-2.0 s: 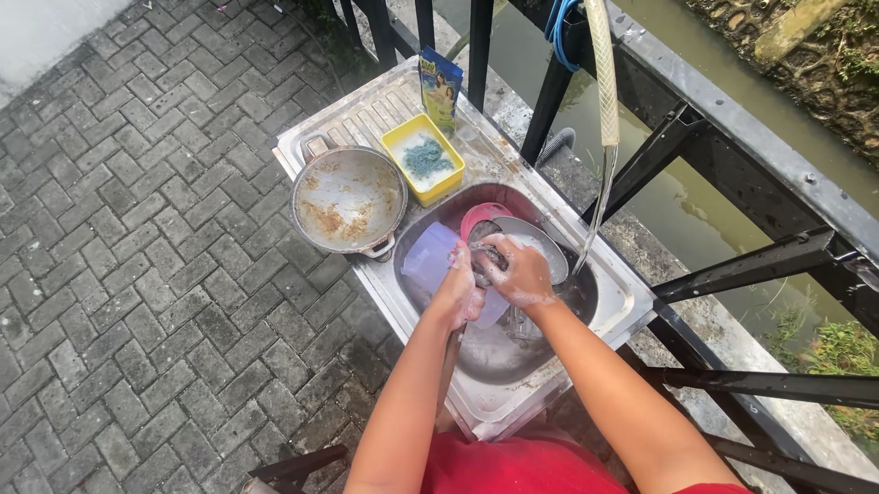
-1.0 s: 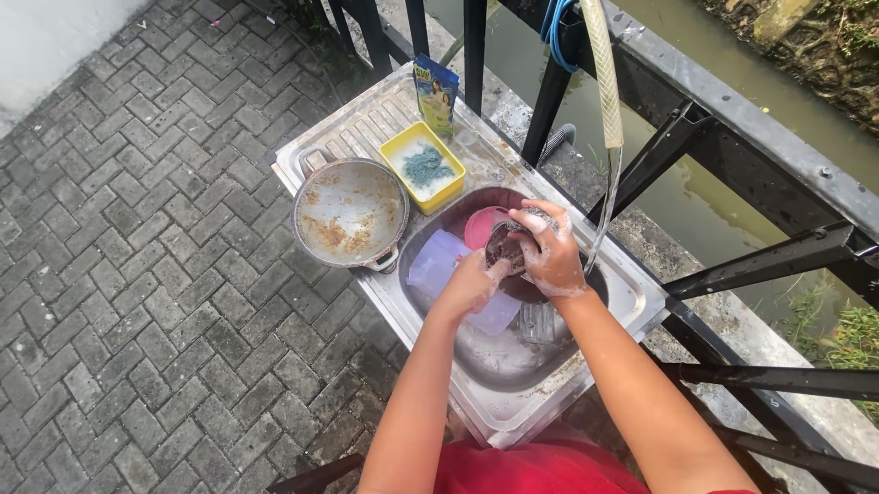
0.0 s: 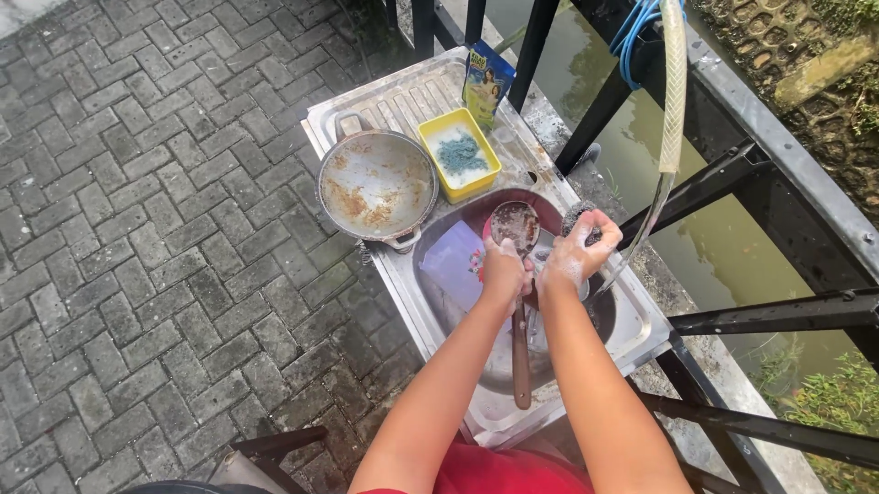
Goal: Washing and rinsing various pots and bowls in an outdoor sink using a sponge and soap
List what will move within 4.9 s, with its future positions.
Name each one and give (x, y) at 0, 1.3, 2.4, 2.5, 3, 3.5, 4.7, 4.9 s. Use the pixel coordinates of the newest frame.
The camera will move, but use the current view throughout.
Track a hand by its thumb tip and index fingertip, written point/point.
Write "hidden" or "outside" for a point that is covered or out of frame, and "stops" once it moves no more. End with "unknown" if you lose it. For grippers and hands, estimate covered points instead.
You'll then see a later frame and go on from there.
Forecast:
metal ladle with wooden handle: (519, 305) (488, 344) stops
steel wool scrubber: (582, 221) hidden (481, 249) (522, 222) (481, 249) (500, 235) (482, 238) (483, 245)
small two-handled metal wok: (378, 185) (370, 191) (516, 251) (527, 257) (521, 238) (529, 235) (521, 249) (518, 245)
left hand: (507, 241)/(518, 239) (336, 228)/(352, 231) (463, 257)/(470, 234) (475, 263)/(473, 237) (481, 262)/(491, 251) (480, 272)/(484, 255) (470, 277)/(473, 253) (473, 279)/(482, 269)
right hand: (581, 211)/(586, 213) (446, 172)/(457, 152) (479, 236)/(488, 223) (497, 226)/(508, 215) (488, 229)/(499, 217) (496, 219)/(509, 209) (484, 221)/(497, 207) (482, 228)/(490, 214)

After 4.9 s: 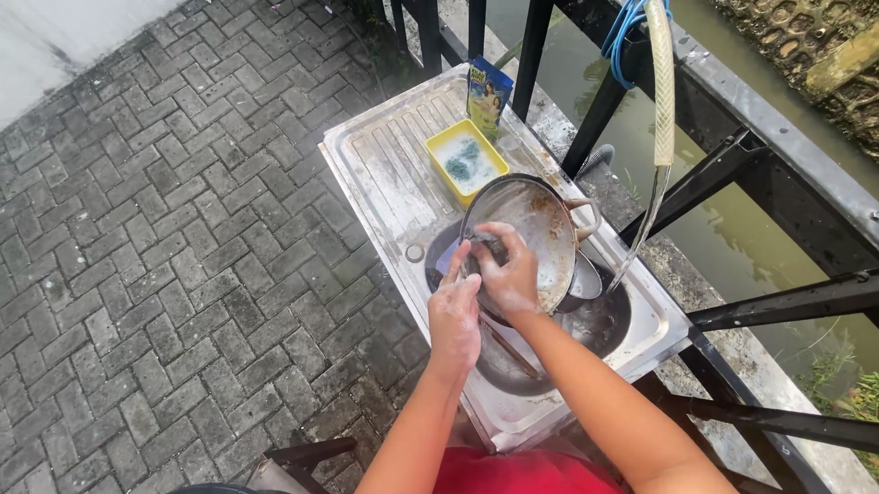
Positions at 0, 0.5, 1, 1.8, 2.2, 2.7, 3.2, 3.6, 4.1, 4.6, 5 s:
steel wool scrubber: (488, 248) (510, 225) (524, 223) (513, 263) (513, 267) (489, 247) (506, 232) (471, 256) (457, 255) (470, 246) (492, 228)
small two-handled metal wok: (521, 246) (525, 254) (520, 255) (502, 268) (501, 262) (525, 236) (522, 246) (501, 237) (485, 232) (493, 236) (502, 239)
left hand: (477, 282)/(485, 272) (486, 286)/(490, 307) (478, 264)/(491, 269) (432, 270)/(457, 250) (459, 253)/(480, 256) (465, 245)/(471, 225) (469, 264)/(470, 243) (443, 263)/(438, 241) (446, 275)/(447, 264) (464, 283)/(457, 265) (472, 279)/(464, 259)
right hand: (485, 231)/(491, 217) (492, 228)/(500, 213) (506, 227)/(521, 213) (495, 273)/(497, 259) (496, 271)/(500, 251) (490, 242)/(495, 221) (483, 243)/(490, 228) (465, 247)/(471, 223) (454, 238)/(460, 216) (467, 229)/(474, 210) (472, 226)/(480, 206)

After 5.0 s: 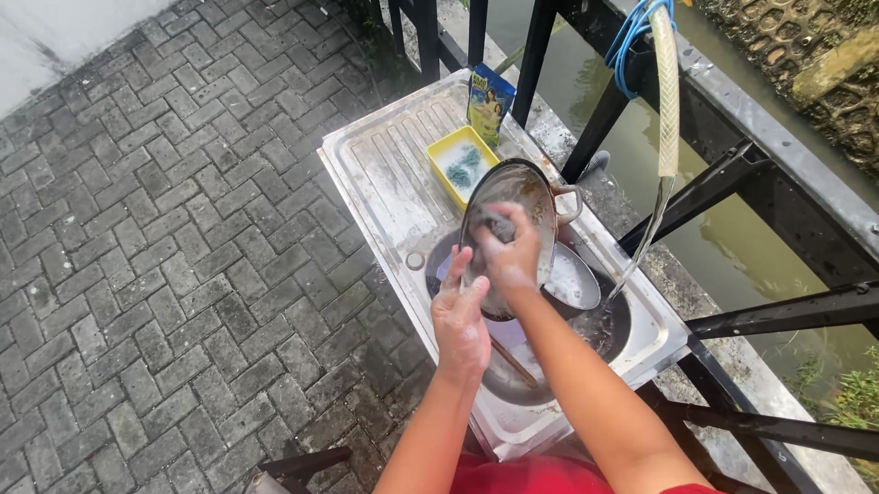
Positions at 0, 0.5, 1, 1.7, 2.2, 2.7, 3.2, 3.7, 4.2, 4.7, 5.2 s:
steel wool scrubber: (497, 226) (511, 213) (555, 187) (480, 241) (505, 220) (518, 204) (511, 215) (519, 250) (558, 210) (470, 255) (423, 308)
small two-handled metal wok: (508, 237) (524, 231) (524, 240) (517, 223) (521, 235) (518, 241) (520, 240) (491, 244) (528, 280) (507, 298) (463, 303)
left hand: (477, 277)/(469, 257) (475, 270)/(469, 248) (488, 280)/(482, 257) (465, 273)/(453, 244) (476, 286)/(468, 261) (478, 288)/(477, 282) (475, 291)/(468, 282) (436, 279)/(417, 246) (442, 262)/(449, 246) (449, 255)/(454, 248) (413, 311)/(401, 282)
right hand: (477, 224)/(485, 204) (485, 210)/(499, 191) (511, 199)/(525, 181) (476, 216)/(485, 195) (489, 220)/(494, 198) (491, 223)/(499, 202) (494, 226)/(503, 204) (505, 256)/(513, 239) (547, 209)/(553, 201) (476, 262)/(463, 240) (431, 306)/(424, 294)

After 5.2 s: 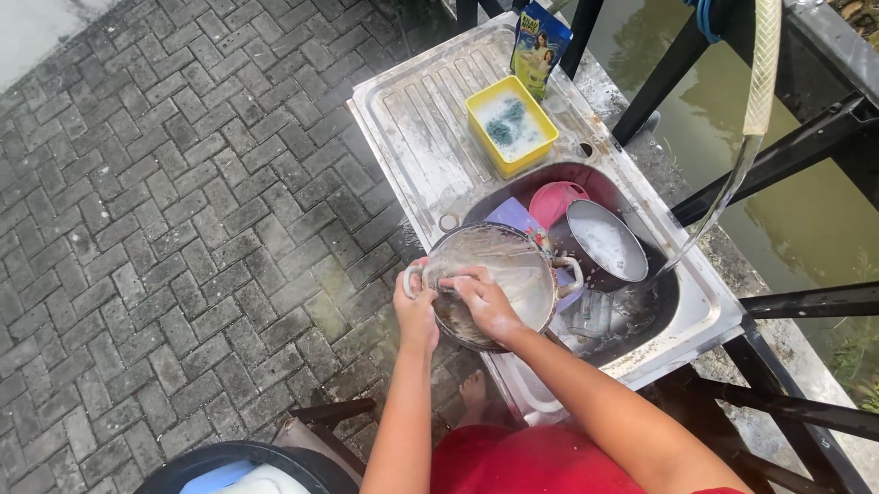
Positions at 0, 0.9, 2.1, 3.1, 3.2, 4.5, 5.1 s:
steel wool scrubber: (448, 288) (449, 279) (445, 275) (483, 278) (500, 258) (493, 228) (437, 298)
small two-handled metal wok: (490, 284) (493, 285) (500, 289) (488, 286) (485, 287) (470, 270) (472, 270)
left hand: (438, 291)/(426, 262) (452, 313)/(429, 267) (453, 306)/(433, 265) (445, 306)/(427, 261) (444, 306)/(425, 261) (440, 310)/(410, 265) (417, 288)/(411, 261)
right hand: (456, 287)/(449, 274) (452, 272)/(456, 253) (452, 266)/(457, 252) (486, 277)/(484, 264) (491, 272)/(489, 259) (474, 240)/(481, 227) (437, 292)/(435, 273)

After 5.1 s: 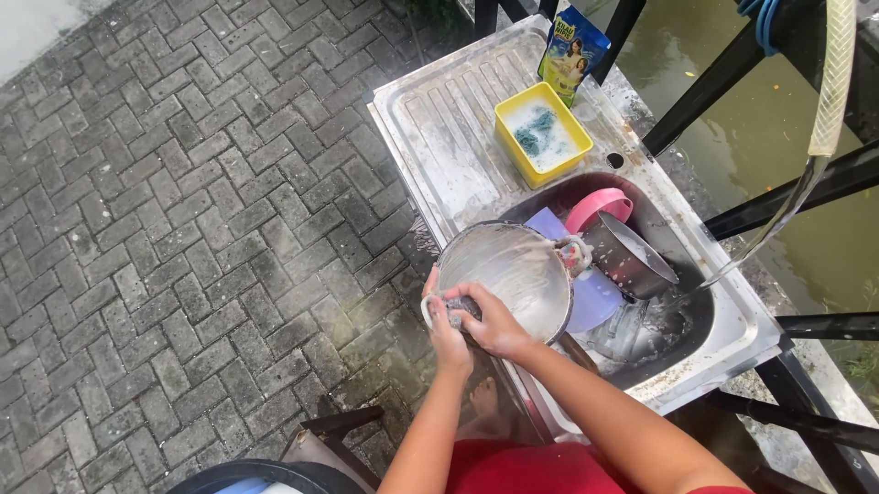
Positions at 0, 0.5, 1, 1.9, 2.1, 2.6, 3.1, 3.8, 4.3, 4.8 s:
steel wool scrubber: (461, 310) (475, 308) (474, 275) (477, 311) (478, 320) (495, 283) (481, 301) (478, 293) (485, 302) (492, 311)
small two-handled metal wok: (504, 284) (518, 290) (528, 298) (523, 302) (521, 304) (526, 302) (524, 303) (525, 290) (521, 285) (520, 284)
left hand: (446, 301)/(439, 272) (429, 276)/(444, 260) (445, 261)/(462, 249) (451, 257)/(466, 267) (453, 258)/(467, 266) (457, 256)/(470, 267) (454, 252)/(466, 264) (454, 256)/(466, 266) (472, 282)/(459, 274) (480, 302)/(454, 282)
right hand: (461, 303)/(459, 284) (464, 306)/(461, 289) (464, 287)/(470, 270) (467, 310)/(471, 297) (470, 313)/(473, 300) (492, 293)/(495, 281) (479, 299)/(482, 285) (480, 293)/(484, 281) (482, 317)/(491, 304) (507, 303)/(503, 291)

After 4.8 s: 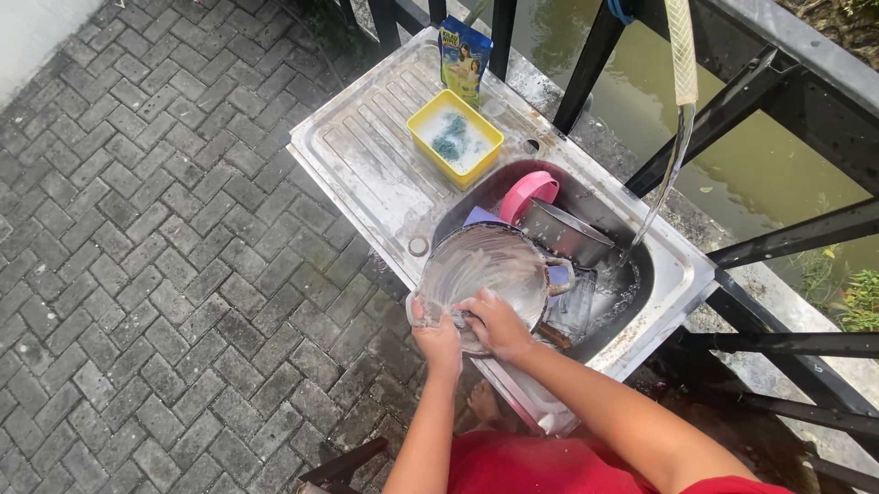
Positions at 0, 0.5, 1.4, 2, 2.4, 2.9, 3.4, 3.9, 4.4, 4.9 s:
steel wool scrubber: (463, 318) (482, 293) (477, 331) (505, 294) (516, 294) (519, 308) (521, 305) (517, 299) (533, 338) hidden
small two-handled metal wok: (483, 287) (490, 299) (493, 302) (515, 308) (523, 307) (538, 303) stops
left hand: (450, 313)/(421, 300) (445, 293)/(432, 271) (459, 316)/(449, 309) (490, 323)/(485, 331) (507, 327)/(475, 316) (522, 323)/(513, 325) (527, 320)/(515, 322) (523, 318)/(515, 322) (512, 307)/(508, 322) (483, 306)/(481, 282)
right hand: (474, 307)/(468, 297) (478, 301)/(474, 283) (470, 332)/(469, 318) (502, 306)/(501, 294) (517, 308)/(512, 293) (520, 313)/(517, 300) (526, 310)/(526, 299) (525, 299)/(526, 290) (530, 331)/(528, 321) (486, 289)/(488, 277)

